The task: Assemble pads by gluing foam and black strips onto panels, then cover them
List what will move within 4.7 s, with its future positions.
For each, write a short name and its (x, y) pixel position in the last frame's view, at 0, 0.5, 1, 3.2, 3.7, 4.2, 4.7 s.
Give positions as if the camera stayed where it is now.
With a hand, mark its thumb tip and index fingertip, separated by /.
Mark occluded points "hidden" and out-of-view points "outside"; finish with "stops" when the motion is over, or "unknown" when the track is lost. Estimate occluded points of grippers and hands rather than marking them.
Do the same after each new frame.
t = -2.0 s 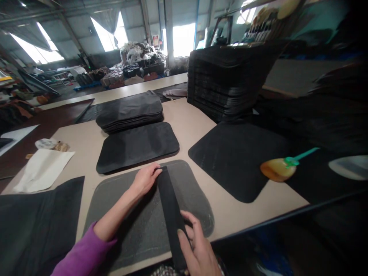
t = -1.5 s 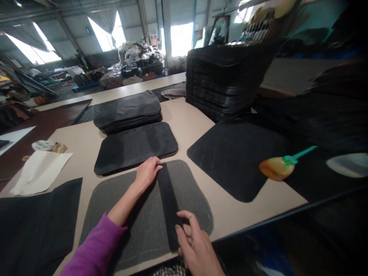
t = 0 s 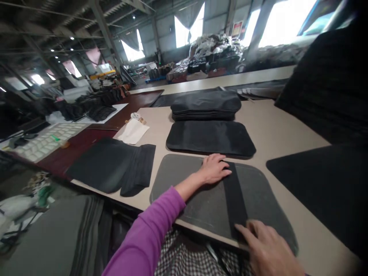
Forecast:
black fabric strip: (147, 165) (148, 165) (164, 171) (186, 177) (178, 177) (175, 181) (176, 183)
left hand: (232, 172)/(230, 167) (150, 168)/(153, 163) (159, 184)/(168, 176) (186, 157)/(185, 156) (183, 166)/(185, 160) stops
right hand: (256, 245)/(238, 229) (239, 229)/(230, 219) (194, 203)/(184, 198) unknown

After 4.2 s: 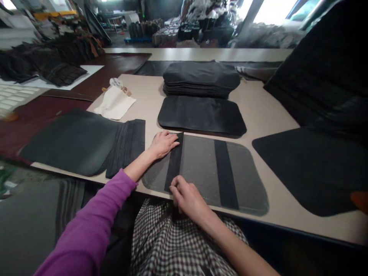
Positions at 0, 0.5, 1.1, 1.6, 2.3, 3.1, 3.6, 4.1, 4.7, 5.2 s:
black fabric strip: (175, 161) (179, 164) (192, 168) (220, 169) (220, 169) (220, 169) (220, 169) (220, 169) (220, 169) hidden
black lining sheet with printed lettering: (316, 167) (316, 167) (316, 167) (316, 167) (316, 167) outside (262, 178) (229, 168) (208, 180) (208, 168)
amber glue bottle with green nozzle: (361, 201) (361, 201) (361, 201) (361, 201) outside outside stops
right hand: (173, 187)/(172, 189) (173, 188)/(170, 190) (171, 207)/(172, 191) (258, 213)/(251, 200) outside outside (348, 210)/(338, 200) (322, 198)/(318, 183) (306, 191)/(282, 194) (295, 183)/(288, 182)

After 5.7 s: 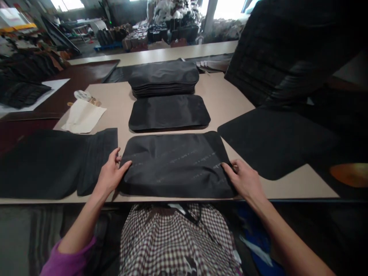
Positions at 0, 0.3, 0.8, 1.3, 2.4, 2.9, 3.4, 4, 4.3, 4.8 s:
left hand: (130, 161)/(119, 149) (128, 167)/(122, 153) (127, 166)/(121, 153) (127, 167)/(121, 154) (127, 167)/(123, 154) (127, 167)/(123, 155) (126, 169)/(130, 159) (127, 160)/(127, 150) (146, 148)/(144, 136) (142, 155)/(134, 140)

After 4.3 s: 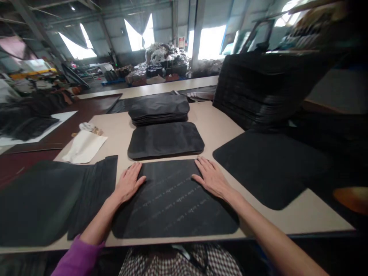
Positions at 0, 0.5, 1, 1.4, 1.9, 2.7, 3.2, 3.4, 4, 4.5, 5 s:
left hand: (143, 177)/(141, 164) (139, 186)/(131, 170) (160, 215)/(160, 193) (150, 208)/(149, 187) (155, 193)/(159, 175) (138, 166)/(137, 166) (139, 165)/(138, 165) (136, 164)/(137, 160) (143, 198)/(143, 179) (127, 235)/(132, 217) (120, 245)/(125, 240)
right hand: (193, 175)/(195, 161) (201, 177)/(208, 164) (179, 206)/(183, 187) (209, 192)/(208, 177) (210, 196)/(204, 178) (214, 195)/(206, 180) (210, 195)/(205, 179) stops

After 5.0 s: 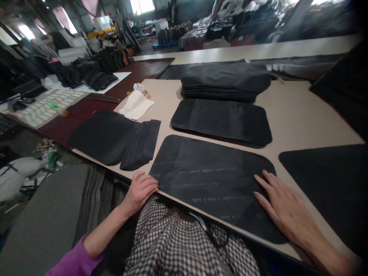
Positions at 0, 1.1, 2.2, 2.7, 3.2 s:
black lining sheet with printed lettering: (212, 181) (212, 181) (212, 181) (202, 177) (212, 180)
left hand: (156, 189)/(159, 188) (194, 182)/(188, 160) (173, 158)/(171, 145) unknown
right hand: (258, 198)/(256, 177) (262, 200)/(257, 177) (267, 170)/(273, 160) (259, 162)/(267, 158) (277, 165)/(279, 175)

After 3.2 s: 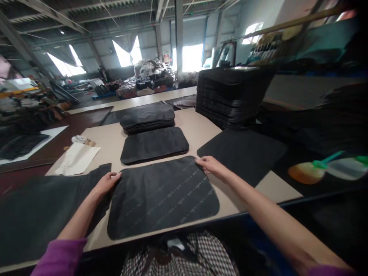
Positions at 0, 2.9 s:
right hand: (193, 161)/(198, 167) (194, 182)/(187, 177)

